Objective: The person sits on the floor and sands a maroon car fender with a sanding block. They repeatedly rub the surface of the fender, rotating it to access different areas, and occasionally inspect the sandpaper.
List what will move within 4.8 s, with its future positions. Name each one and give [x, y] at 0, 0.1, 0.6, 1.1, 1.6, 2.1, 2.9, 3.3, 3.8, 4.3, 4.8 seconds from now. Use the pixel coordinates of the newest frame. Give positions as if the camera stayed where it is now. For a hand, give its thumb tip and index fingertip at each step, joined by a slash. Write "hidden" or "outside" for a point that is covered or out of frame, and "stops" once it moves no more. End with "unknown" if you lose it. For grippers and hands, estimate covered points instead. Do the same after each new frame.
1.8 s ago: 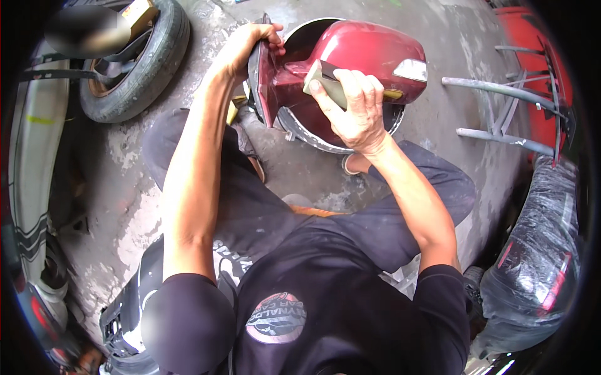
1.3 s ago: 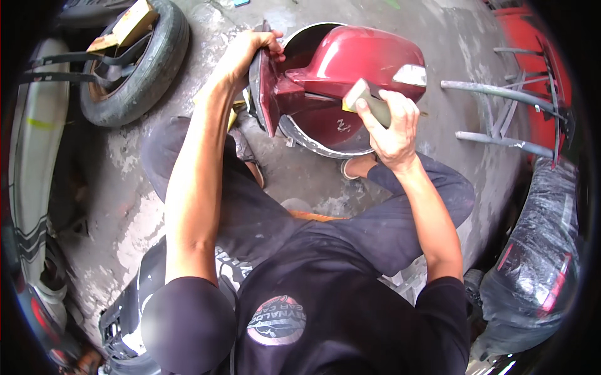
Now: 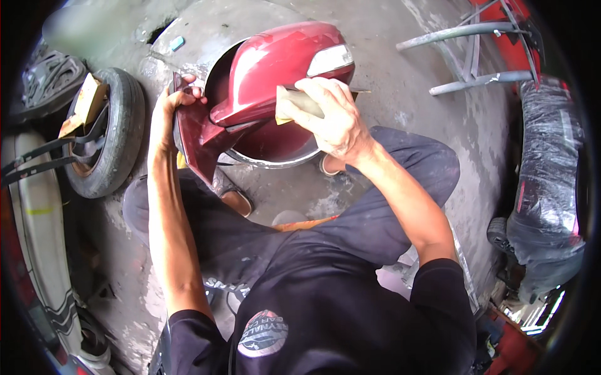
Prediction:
sanding block wrapped in sandpaper: [304, 104] [324, 92] [339, 89] [300, 87] [319, 62] [248, 93] [264, 90] [240, 100] [265, 84] [348, 38] [304, 50]
right hand: [310, 116]/[295, 100] [327, 109]/[313, 90] [341, 106]/[329, 86] [314, 98]/[285, 80] [310, 81]/[290, 65] [260, 104]/[241, 92] [281, 101]/[249, 94] [254, 111]/[233, 103] [276, 92]/[255, 83] [325, 54]/[313, 39] [308, 60]/[292, 47]

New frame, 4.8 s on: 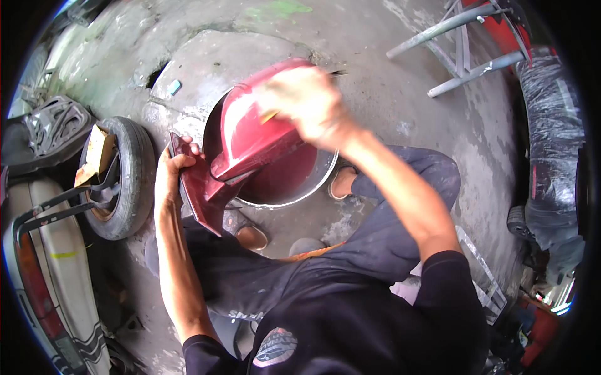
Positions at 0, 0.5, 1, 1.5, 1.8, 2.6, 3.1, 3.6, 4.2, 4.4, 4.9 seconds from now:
sanding block wrapped in sandpaper: [282, 96] [257, 114] [312, 72] [325, 69] [304, 76] [290, 95] [293, 108] [239, 148] [292, 142] [255, 175] [291, 94]
right hand: [289, 104]/[269, 96] [272, 115]/[256, 108] [304, 95]/[290, 83] [311, 89]/[299, 75] [299, 93]/[281, 82] [292, 117]/[269, 111] [295, 124]/[272, 118] [255, 161]/[230, 156] [297, 157]/[271, 152] [269, 178]/[247, 174] [285, 118]/[262, 111]

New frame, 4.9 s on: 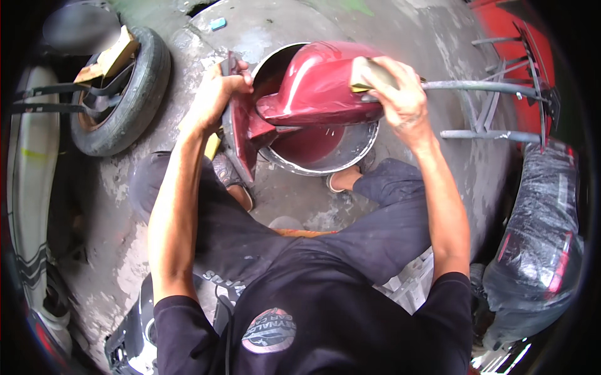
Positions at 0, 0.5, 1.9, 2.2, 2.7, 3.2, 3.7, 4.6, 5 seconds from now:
sanding block wrapped in sandpaper: [377, 76] [348, 69] [317, 71] [285, 82] [295, 77] [371, 68] [356, 78] [291, 76] [287, 74]
right hand: [359, 93]/[346, 76] [348, 83]/[335, 69] [326, 82]/[309, 74] [296, 90]/[276, 83] [312, 85]/[292, 75] [357, 81]/[345, 69] [353, 90]/[339, 74] [304, 89]/[282, 82] [304, 85]/[282, 78]

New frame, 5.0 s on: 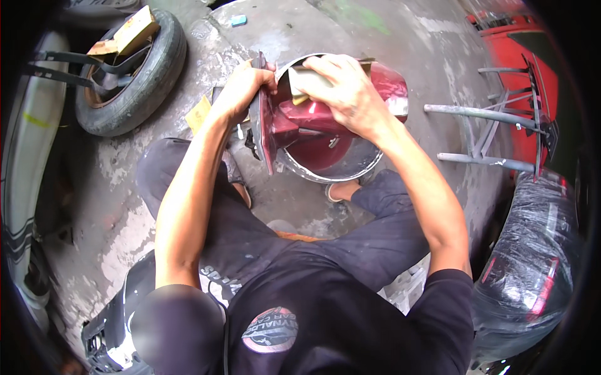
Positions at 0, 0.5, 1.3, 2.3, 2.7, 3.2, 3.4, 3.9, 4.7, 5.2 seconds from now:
sanding block wrapped in sandpaper: [316, 82] [359, 91] [372, 92] [314, 95] [325, 92] [360, 75] [314, 97] [354, 99] [406, 100] [405, 100]
left hand: [274, 84]/[275, 70] [276, 85]/[276, 68] [277, 85]/[277, 69] [274, 86]/[274, 70] [274, 84]/[276, 71] [276, 84]/[278, 69] [275, 86]/[276, 71] [270, 87]/[271, 71] [344, 101]/[327, 58] [338, 141]/[338, 96]
right hand: [329, 94]/[311, 85] [352, 104]/[336, 91] [362, 103]/[347, 87] [325, 103]/[304, 96] [340, 102]/[319, 91] [356, 86]/[335, 76] [328, 104]/[308, 98] [355, 111]/[340, 97] [398, 111]/[406, 92] [397, 110]/[403, 91]

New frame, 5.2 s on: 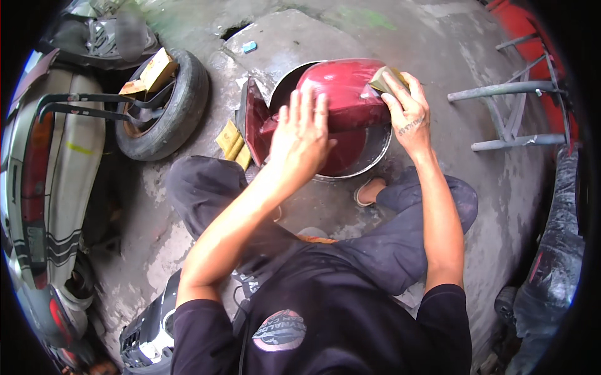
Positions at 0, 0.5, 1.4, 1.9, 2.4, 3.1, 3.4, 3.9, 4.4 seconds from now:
sanding block wrapped in sandpaper: [391, 83] [378, 114] [366, 125] [364, 88] [339, 104] [363, 90] [369, 77] [373, 76] [329, 79]
left hand: [333, 139]/[322, 97] [262, 96]/[261, 94] [262, 102]/[264, 92] [261, 104]/[260, 90] [262, 104]/[261, 88] [264, 104]/[259, 87] [262, 107]/[260, 86] stops
right hand: [387, 96]/[386, 75] [377, 127]/[369, 108] [365, 140]/[353, 118] [361, 106]/[339, 93] [345, 119]/[323, 106] [358, 108]/[341, 93] [364, 98]/[349, 86] [371, 87]/[358, 74] [337, 87]/[317, 76]

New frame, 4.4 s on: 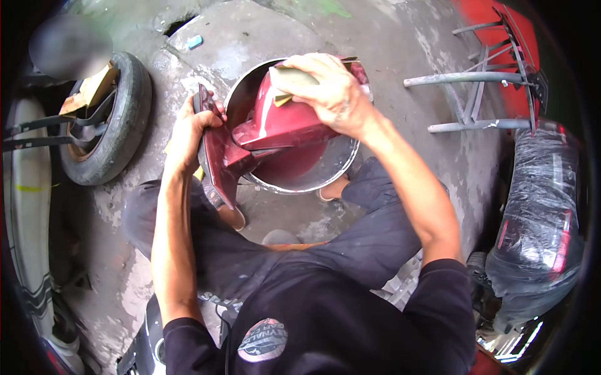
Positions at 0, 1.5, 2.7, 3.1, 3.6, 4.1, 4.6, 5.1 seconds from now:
sanding block wrapped in sandpaper: [299, 82] [312, 57] [299, 77] [280, 93] [287, 87] [313, 85] [320, 129] [297, 73]
left hand: [217, 120]/[212, 93] [227, 144]/[206, 91] [237, 143]/[218, 88] [235, 140]/[219, 87] [227, 138]/[211, 88] [220, 123]/[210, 87] [221, 116]/[213, 86] [220, 113]/[214, 85]
right hand: [307, 92]/[286, 80] [327, 71]/[310, 53] [318, 89]/[292, 78] [308, 95]/[273, 93] [301, 101]/[282, 85] [316, 99]/[296, 88] [305, 137]/[298, 116] [287, 93]/[279, 69]

